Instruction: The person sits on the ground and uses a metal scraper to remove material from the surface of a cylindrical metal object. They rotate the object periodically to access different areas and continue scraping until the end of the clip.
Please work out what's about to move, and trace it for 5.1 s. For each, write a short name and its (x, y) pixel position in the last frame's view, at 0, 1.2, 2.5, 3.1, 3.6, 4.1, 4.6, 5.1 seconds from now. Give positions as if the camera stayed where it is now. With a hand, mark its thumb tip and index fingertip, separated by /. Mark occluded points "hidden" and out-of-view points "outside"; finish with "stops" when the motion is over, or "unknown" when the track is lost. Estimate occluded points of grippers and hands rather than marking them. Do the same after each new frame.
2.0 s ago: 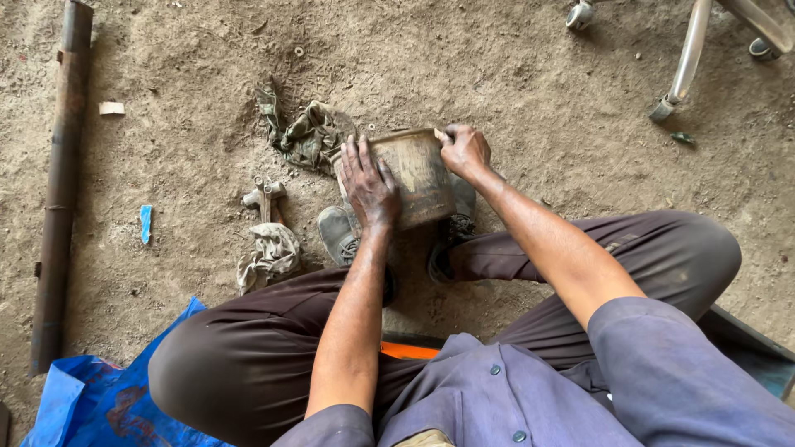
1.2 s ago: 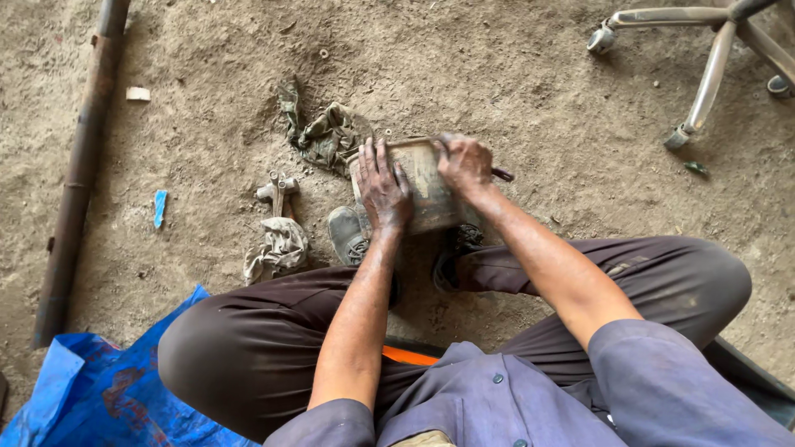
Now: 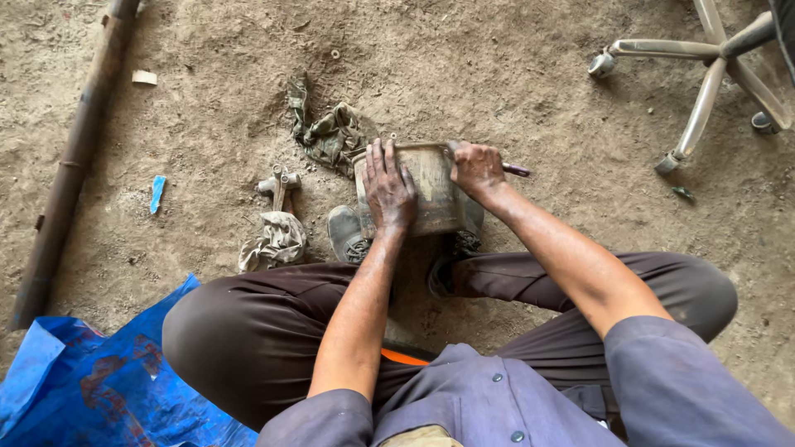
metal scraper with dark handle: (489, 163) (485, 157) (473, 155) (486, 160) (485, 157) (482, 153) (482, 150) (474, 148)
right hand: (459, 147)/(459, 155) (450, 145)/(452, 156) (438, 149)/(442, 159) (441, 150)/(447, 157) (439, 149)/(444, 154) (439, 148)/(442, 153) (437, 144)/(450, 154) (434, 148)/(441, 153)

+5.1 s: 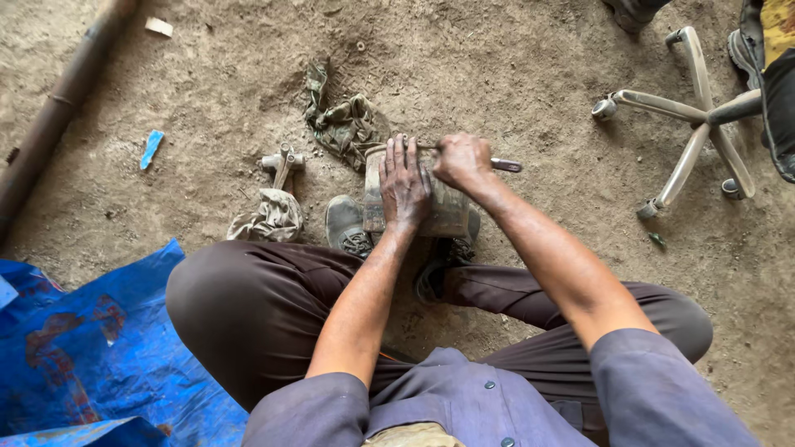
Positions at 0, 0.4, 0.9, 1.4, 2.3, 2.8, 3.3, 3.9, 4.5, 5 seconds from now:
metal scraper with dark handle: (479, 159) (488, 159) (480, 180) (472, 165) (467, 169) (470, 170) (470, 169) (460, 165) (463, 169) (455, 169)
left hand: (421, 165)/(409, 136) (420, 165)/(405, 136) (422, 167)/(405, 140) (421, 168)/(405, 139) (420, 165)/(397, 137) (422, 164)/(396, 138) (421, 164)/(397, 139) (417, 165)/(395, 137) stops
right hand: (441, 152)/(446, 158) (446, 156)/(448, 159) (451, 159)/(450, 156) (439, 143)/(442, 152) (435, 143)/(438, 154) (439, 143)/(442, 159) (437, 143)/(442, 157) (426, 144)/(428, 148) (430, 141)/(436, 150) (420, 138)/(428, 154)

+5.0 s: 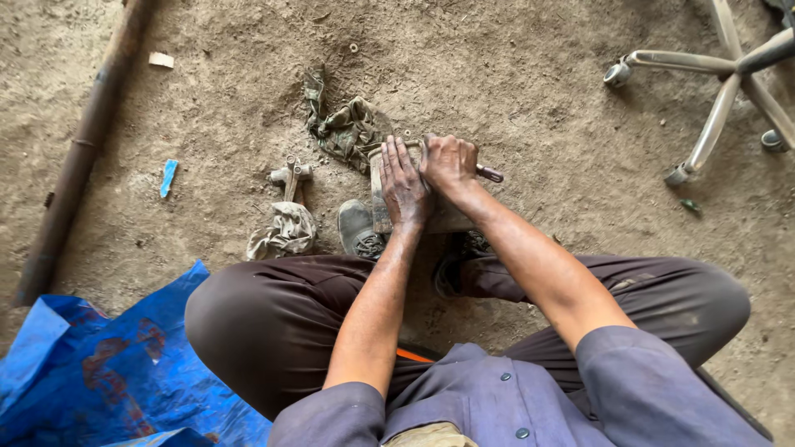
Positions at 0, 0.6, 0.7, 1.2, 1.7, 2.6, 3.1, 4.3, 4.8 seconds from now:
cylindrical metal drum: (424, 186) (424, 188) (423, 188) (422, 188) (422, 194) (421, 194) (422, 204) (420, 199) (415, 197)
metal scraper with dark handle: (465, 163) (468, 161) (483, 166) (467, 159) (459, 160) (472, 177) (466, 192) (457, 188) (459, 193)
left hand: (417, 166)/(394, 140) (419, 161)/(395, 138) (419, 162)/(394, 139) (417, 160)/(390, 138) (414, 167)/(390, 144) (412, 174)/(386, 147) (405, 176)/(380, 152) (400, 171)/(375, 147) (400, 171)/(375, 147)
right hand: (426, 137)/(436, 151) (435, 139)/(437, 148) (447, 140)/(452, 154) (434, 143)/(436, 149) (425, 154)/(430, 160) (448, 154)/(451, 155) (445, 165)/(444, 169) (431, 161)/(432, 172) (443, 167)/(440, 172)

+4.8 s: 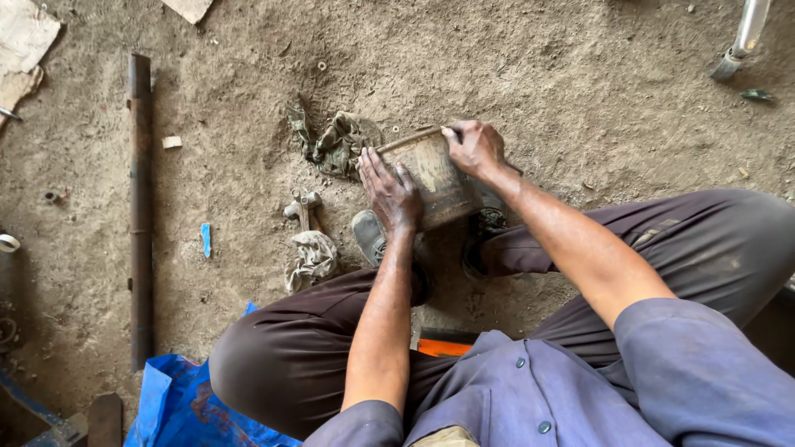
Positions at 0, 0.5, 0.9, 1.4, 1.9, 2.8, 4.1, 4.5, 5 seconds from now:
metal scraper with dark handle: (479, 153) (484, 154) (479, 158) (493, 156) (479, 155) (485, 160) (494, 167) stops
right hand: (451, 134)/(453, 139) (450, 133)/(449, 138) (445, 136)/(445, 141) (454, 142)/(456, 143) (435, 146)/(436, 147) (448, 140)/(450, 145) (450, 153)/(452, 154) (454, 161)/(458, 162) (453, 157)/(455, 161)

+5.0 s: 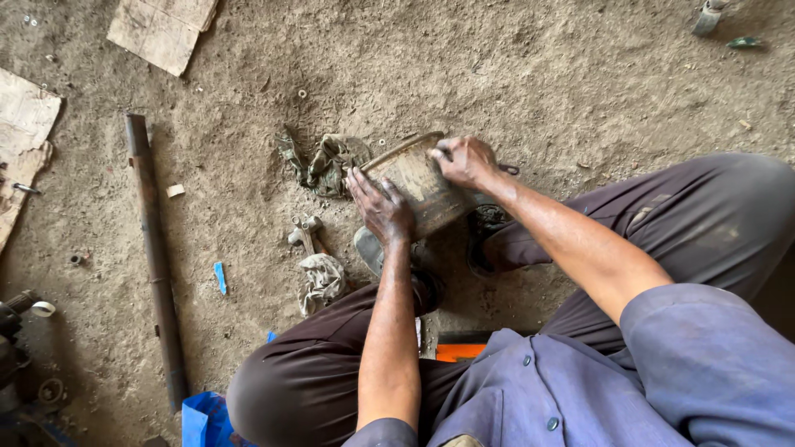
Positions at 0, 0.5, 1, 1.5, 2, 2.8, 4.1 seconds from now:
metal scraper with dark handle: (478, 161) (479, 151) (479, 149) (482, 147) (463, 140) (451, 130) (484, 113)
left hand: (381, 177)/(351, 169) (382, 178)/(351, 169) (384, 175)/(352, 165) (386, 173)/(355, 164) (391, 167)/(360, 159) (396, 158)/(361, 150) (400, 151)/(366, 146)
right hand: (438, 153)/(441, 157) (441, 143)/(445, 148) (441, 142)/(444, 142) (444, 137)/(447, 139) (414, 138)/(422, 139) (401, 135)/(416, 133) (432, 117)/(443, 116)

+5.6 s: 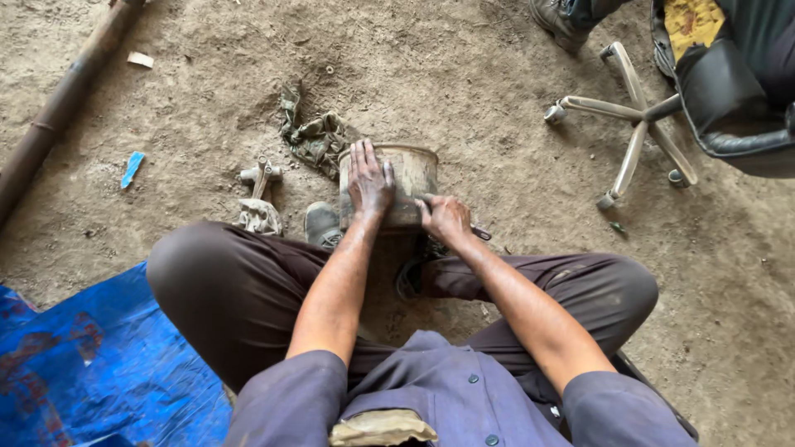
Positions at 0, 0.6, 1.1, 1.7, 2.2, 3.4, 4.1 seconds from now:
cylindrical metal drum: (389, 187) (393, 185) (391, 184) (393, 171) (392, 172) (387, 175) (389, 177)
metal scraper with dark handle: (455, 219) (457, 214) (424, 215) (427, 209) (426, 204) (420, 204) (418, 185)
left hand: (388, 163)/(364, 141) (387, 167)/(366, 145) (391, 185)/(379, 168) (404, 192)/(405, 173) (406, 185)/(406, 165) (379, 147)/(370, 133) (380, 149)/(371, 134)
right hand: (419, 204)/(422, 201) (433, 198)/(431, 191) (413, 192)/(411, 202) (410, 183)/(409, 191) (410, 176)/(410, 187) (405, 185)/(408, 198) (407, 170)/(407, 181)

